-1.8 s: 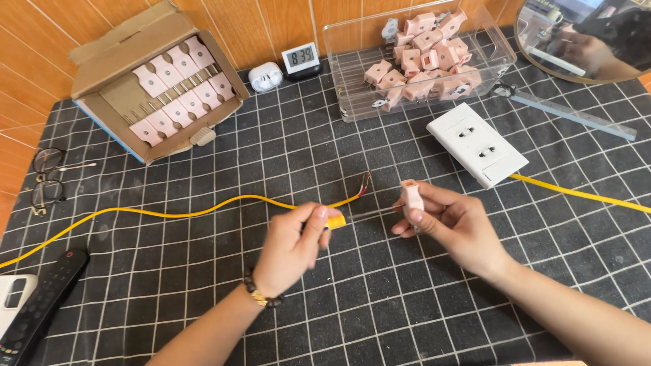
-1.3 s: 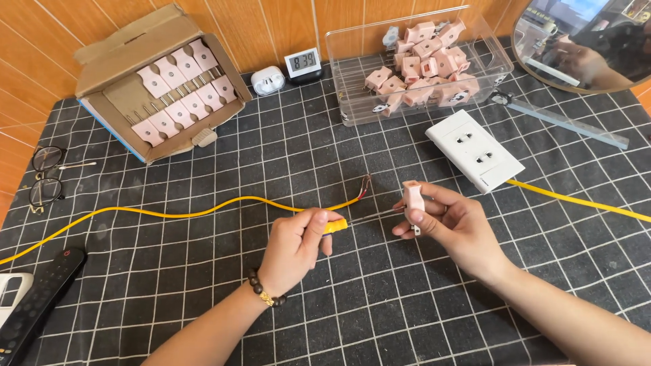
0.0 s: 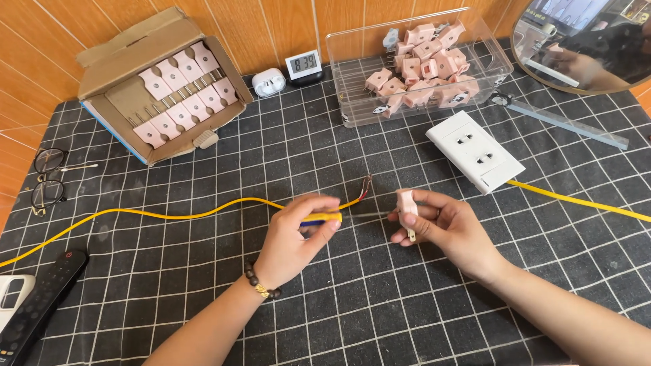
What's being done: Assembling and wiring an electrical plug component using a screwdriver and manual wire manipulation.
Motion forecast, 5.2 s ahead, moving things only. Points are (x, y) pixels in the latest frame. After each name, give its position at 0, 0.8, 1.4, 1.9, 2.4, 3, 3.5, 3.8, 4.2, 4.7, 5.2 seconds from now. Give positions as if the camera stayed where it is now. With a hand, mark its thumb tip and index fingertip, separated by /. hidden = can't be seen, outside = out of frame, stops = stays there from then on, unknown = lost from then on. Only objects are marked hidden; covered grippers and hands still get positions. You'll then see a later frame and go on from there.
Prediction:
yellow-handled screwdriver: (335, 217) (337, 216) (335, 225) (336, 218) (336, 216) (335, 220) (334, 222) (335, 224) (335, 226) (343, 236) (344, 235)
metal plug prong: (411, 235) (414, 234) (412, 238) (412, 237) (412, 237) (410, 236) (408, 232) (406, 229) (402, 234) (396, 241) (396, 241)
left hand: (336, 222)/(340, 202) (334, 222)/(342, 199) (323, 213)/(334, 216) (341, 223)/(343, 203) (336, 222)/(341, 205) (328, 213)/(335, 212) (326, 213)/(334, 216) (326, 215)/(335, 214) (327, 216)/(335, 219) (340, 224)/(345, 227) (342, 227)/(345, 228)
right hand: (404, 218)/(396, 194) (406, 216)/(398, 193) (400, 221)/(394, 197) (401, 220)/(394, 196) (400, 220)/(394, 197) (402, 220)/(403, 200) (406, 213)/(405, 195) (404, 217)/(405, 197) (404, 216)/(407, 191) (395, 226)/(399, 199) (413, 214)/(419, 191)

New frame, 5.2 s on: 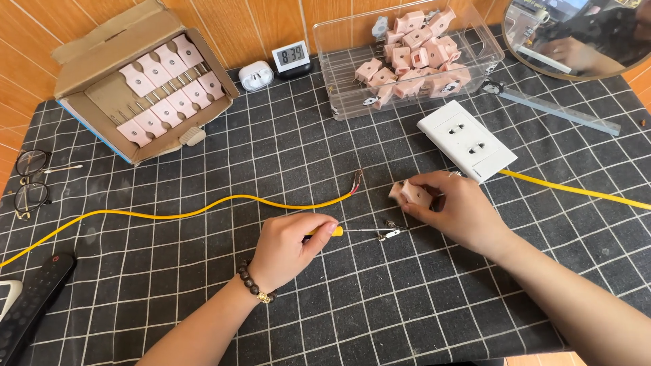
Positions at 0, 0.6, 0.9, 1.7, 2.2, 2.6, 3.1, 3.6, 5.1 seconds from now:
pink plug shell, mating half: (416, 195) (418, 187) (407, 201) (404, 199) (406, 199) (405, 192) (409, 180) stops
metal plug prong: (390, 224) (390, 224) (390, 224) (390, 224) (390, 224) (390, 224) (396, 226) (401, 213) (412, 205)
left hand: (333, 223)/(336, 223) (335, 226)/(337, 226) (335, 227)/(338, 227) (326, 219)/(331, 220) (326, 219)/(331, 220) (325, 218)/(330, 220) (323, 217)/(328, 218) (322, 215)/(329, 218) (330, 227)/(336, 226)
right hand: (406, 206)/(411, 184) (408, 182)/(413, 177) (401, 201)/(405, 191) (418, 237)/(418, 227) (413, 218)/(412, 187) (407, 207)/(406, 177) (404, 238)/(405, 224) (410, 216)/(411, 208) (413, 206)/(405, 202)

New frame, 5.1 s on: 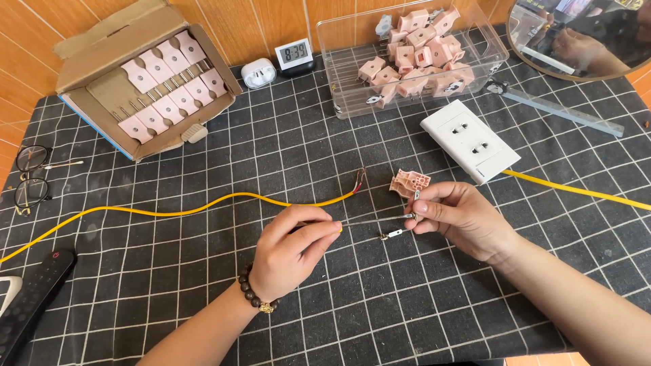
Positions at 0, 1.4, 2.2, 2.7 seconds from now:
left hand: (334, 225)/(340, 225) (329, 222)/(335, 199) (337, 222)/(340, 198) (336, 223)/(339, 207)

